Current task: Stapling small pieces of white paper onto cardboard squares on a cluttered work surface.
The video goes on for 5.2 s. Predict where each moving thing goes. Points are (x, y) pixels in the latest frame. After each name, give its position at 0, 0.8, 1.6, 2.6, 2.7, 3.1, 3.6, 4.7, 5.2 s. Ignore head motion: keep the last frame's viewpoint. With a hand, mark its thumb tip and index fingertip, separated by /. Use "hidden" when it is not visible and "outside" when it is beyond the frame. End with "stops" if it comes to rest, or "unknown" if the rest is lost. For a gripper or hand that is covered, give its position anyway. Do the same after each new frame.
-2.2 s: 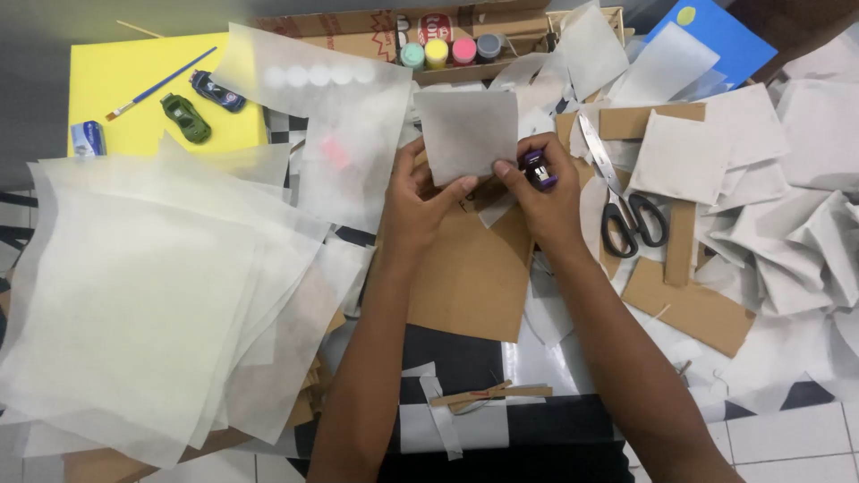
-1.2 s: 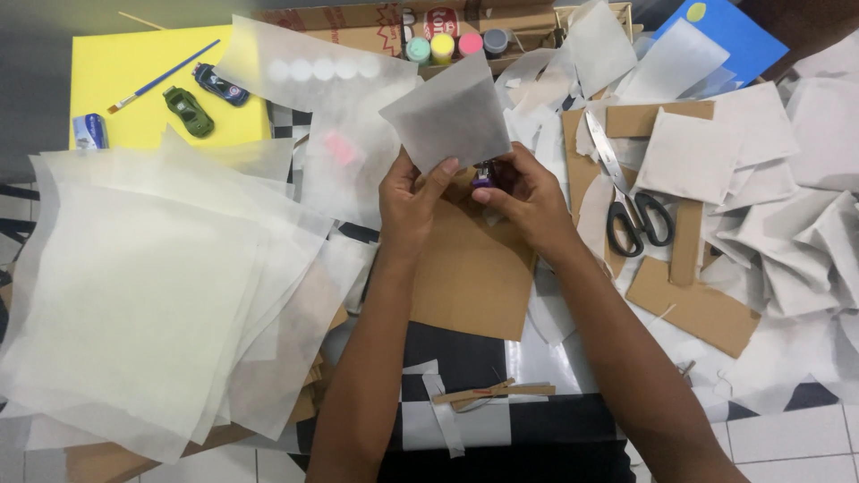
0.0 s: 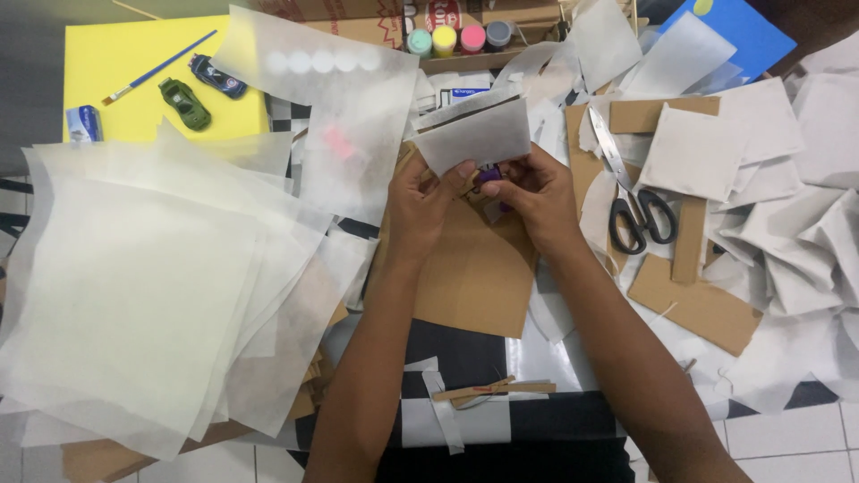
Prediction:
cardboard square wrapped in white paper: (474, 134) (478, 134) (434, 98) (492, 129) (493, 134) (491, 139) (490, 145) (470, 140) (413, 145)
small purple stapler: (489, 174) (495, 173) (481, 207) (501, 210) (501, 210) (501, 210) (501, 210) (501, 210) (484, 198)
left hand: (479, 157)/(468, 144) (469, 155)/(460, 153) (432, 139)/(432, 143) (480, 164)/(472, 167) (482, 163)/(472, 168) (475, 167)/(466, 172) (499, 213)/(437, 94) (475, 175)/(455, 153) (433, 157)/(423, 137)
right hand: (481, 185)/(491, 161) (484, 178)/(497, 167) (470, 195)/(485, 147) (509, 152)/(547, 99) (519, 148)/(554, 102) (510, 154)/(529, 129) (503, 162)/(497, 139) (496, 168)/(510, 139) (461, 212)/(462, 183)

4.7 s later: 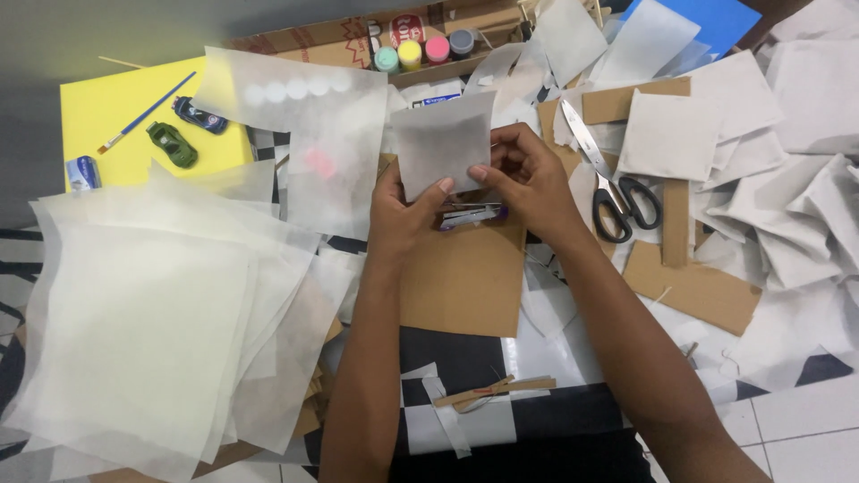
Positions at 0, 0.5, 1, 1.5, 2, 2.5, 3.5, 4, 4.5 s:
cardboard square wrapped in white paper: (443, 148) (390, 159) (435, 183) (457, 140) (436, 145) (441, 146) (415, 141) stops
small purple stapler: (472, 215) (456, 204) (507, 172) (493, 210) (513, 163) (517, 165) (463, 179) stops
left hand: (451, 181)/(431, 162) (410, 168)/(400, 150) (437, 171)/(415, 144) (451, 185)/(391, 124) (424, 171)/(361, 124) (457, 170)/(443, 163) (428, 164)/(411, 156) stops
right hand: (472, 172)/(483, 142) (442, 218)/(442, 190) (472, 179)/(482, 168) (486, 179)/(486, 176) (479, 153)/(490, 142) (479, 156)/(483, 159) (456, 192)/(463, 160) stops

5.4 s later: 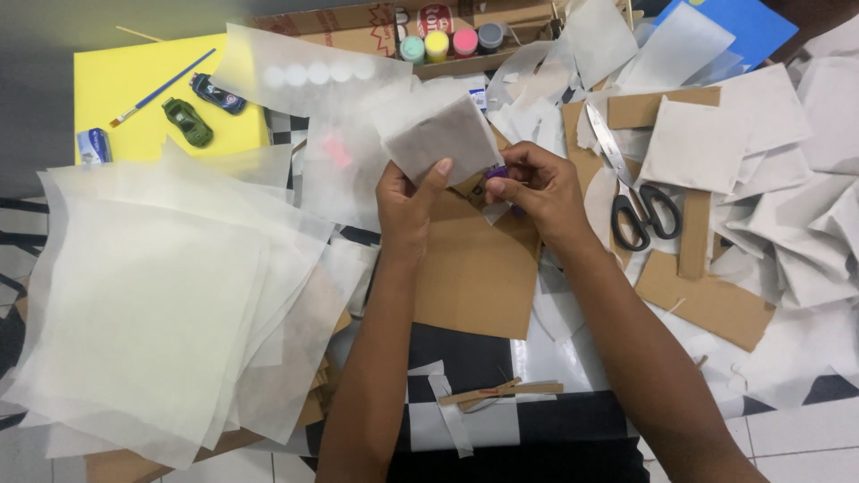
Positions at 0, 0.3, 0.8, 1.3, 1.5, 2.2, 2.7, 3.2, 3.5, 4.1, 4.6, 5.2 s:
cardboard square wrapped in white paper: (440, 140) (439, 144) (442, 140) (453, 141) (453, 141) (455, 141) (454, 143) (457, 143) (441, 138) (477, 141) (497, 148) (461, 126)
small purple stapler: (495, 174) (495, 176) (482, 187) (464, 205) (464, 205) (461, 204) (462, 201) (462, 197) (477, 178) (553, 149) (568, 146) (559, 136)
left hand: (451, 162)/(435, 144) (429, 154)/(415, 136) (427, 149)/(415, 126) (437, 162)/(425, 135) (435, 162)/(423, 134) (438, 162)/(424, 133) (439, 163)/(426, 133) (437, 160)/(426, 133) (422, 143)/(408, 118) (436, 154)/(432, 152) (466, 161)/(414, 117) (443, 157)/(430, 150)
right hand: (485, 182)/(488, 164) (484, 180)/(488, 166) (469, 201)/(478, 176) (458, 222)/(469, 195) (458, 224)/(469, 197) (453, 220)/(469, 202) (451, 216)/(469, 206) (450, 206)/(473, 204) (466, 191)/(471, 166) (519, 142)/(521, 139) (538, 130)/(537, 124) (565, 124)/(538, 111)

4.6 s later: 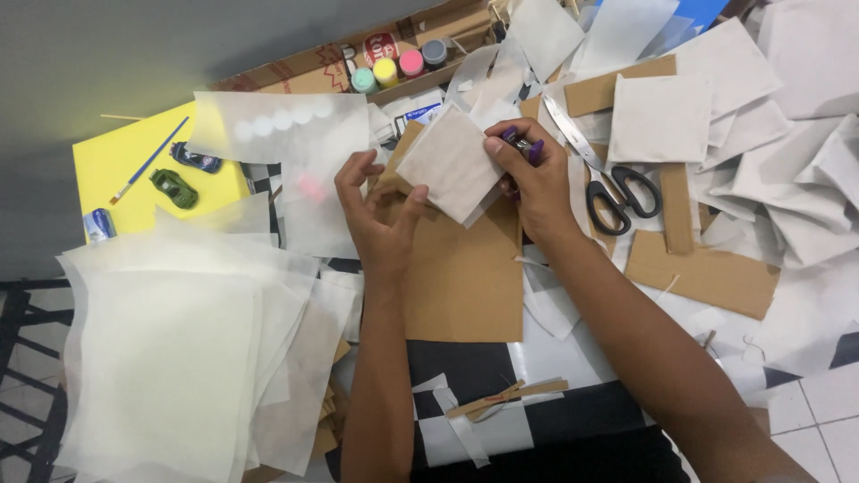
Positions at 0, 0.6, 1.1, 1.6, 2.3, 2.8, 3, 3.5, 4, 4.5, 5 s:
cardboard square wrapped in white paper: (454, 164) (413, 150) (372, 144) (409, 150) (414, 150) (411, 150) (412, 148) (414, 147) (411, 153) stops
small purple stapler: (522, 149) (508, 141) (455, 169) (453, 183) (457, 182) (471, 174) (472, 174) (473, 173) (466, 175) (468, 171) (437, 204)
left hand: (423, 182)/(366, 150) (401, 183)/(390, 177) (390, 182)/(373, 180) (420, 187)/(398, 184) (428, 186)/(402, 185) (425, 185)/(403, 185) (427, 185)/(405, 184) (410, 176)/(402, 174) (400, 177)/(393, 182) (397, 176)/(390, 178) (401, 178)/(397, 182)
right hand: (488, 139)/(489, 133) (511, 130)/(490, 119) (455, 189)/(453, 148) (454, 193)/(452, 160) (447, 193)/(447, 164) (466, 180)/(463, 153) (469, 180)/(465, 154) (469, 174)/(465, 155) (460, 175)/(458, 159) (466, 171)/(465, 157) (438, 216)/(447, 197)

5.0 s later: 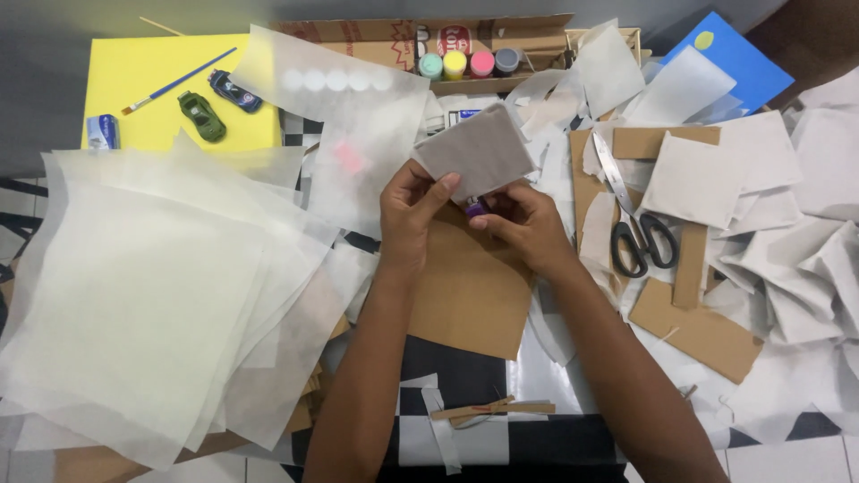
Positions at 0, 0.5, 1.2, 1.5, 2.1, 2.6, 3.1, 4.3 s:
cardboard square wrapped in white paper: (474, 153) (478, 157) (480, 159) (446, 140) (389, 200) (410, 180) (408, 180) (424, 182)
small purple stapler: (475, 207) (474, 208) (474, 205) (487, 187) (470, 231) (505, 225) stops
black-handled scissors: (629, 212) (629, 212) (629, 212) (629, 212) (629, 212) (623, 216) (627, 213) (548, 181)
left hand: (459, 172)/(450, 174) (466, 178)/(455, 176) (468, 178)/(454, 176) (431, 158)/(423, 152) (361, 170)/(384, 140) (363, 182)/(396, 150) (357, 178)/(405, 136) (362, 156)/(415, 122)
right hand: (471, 218)/(481, 203) (474, 218)/(486, 212) (476, 212)/(490, 214) (486, 205)/(485, 176) (484, 225)/(487, 198) (624, 258)/(641, 233) (627, 253)/(614, 208) (551, 206)/(565, 156)

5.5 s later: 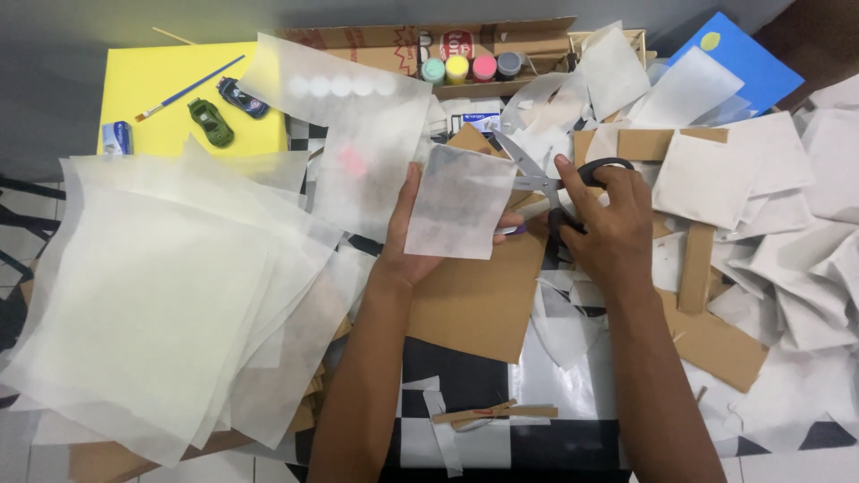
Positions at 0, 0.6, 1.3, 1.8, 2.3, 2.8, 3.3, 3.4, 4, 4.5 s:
cardboard square wrapped in white paper: (459, 203) (477, 209) (470, 213) (473, 213) (472, 213) (479, 218) (480, 217) (482, 217) (491, 223) (490, 226)
black-handled scissors: (549, 185) (546, 190) (550, 191) (554, 192) (552, 195) (551, 197) (549, 199) stops
left hand: (410, 160)/(486, 150) (422, 175)/(463, 158) (423, 181)/(463, 162) (434, 175)/(497, 165) (432, 184)/(501, 171) (439, 183)/(505, 172) (447, 184)/(515, 167) (448, 185)/(513, 172) (462, 185)/(528, 191) (453, 193)/(492, 201)
right hand: (554, 204)/(559, 161) (554, 211)/(553, 171) (557, 214)/(559, 174) (565, 205)/(562, 175) (566, 204)/(558, 177) (564, 198)/(558, 178) (564, 197)/(554, 177) (565, 197)/(555, 176) (568, 195)/(556, 178) (563, 196)/(550, 182)

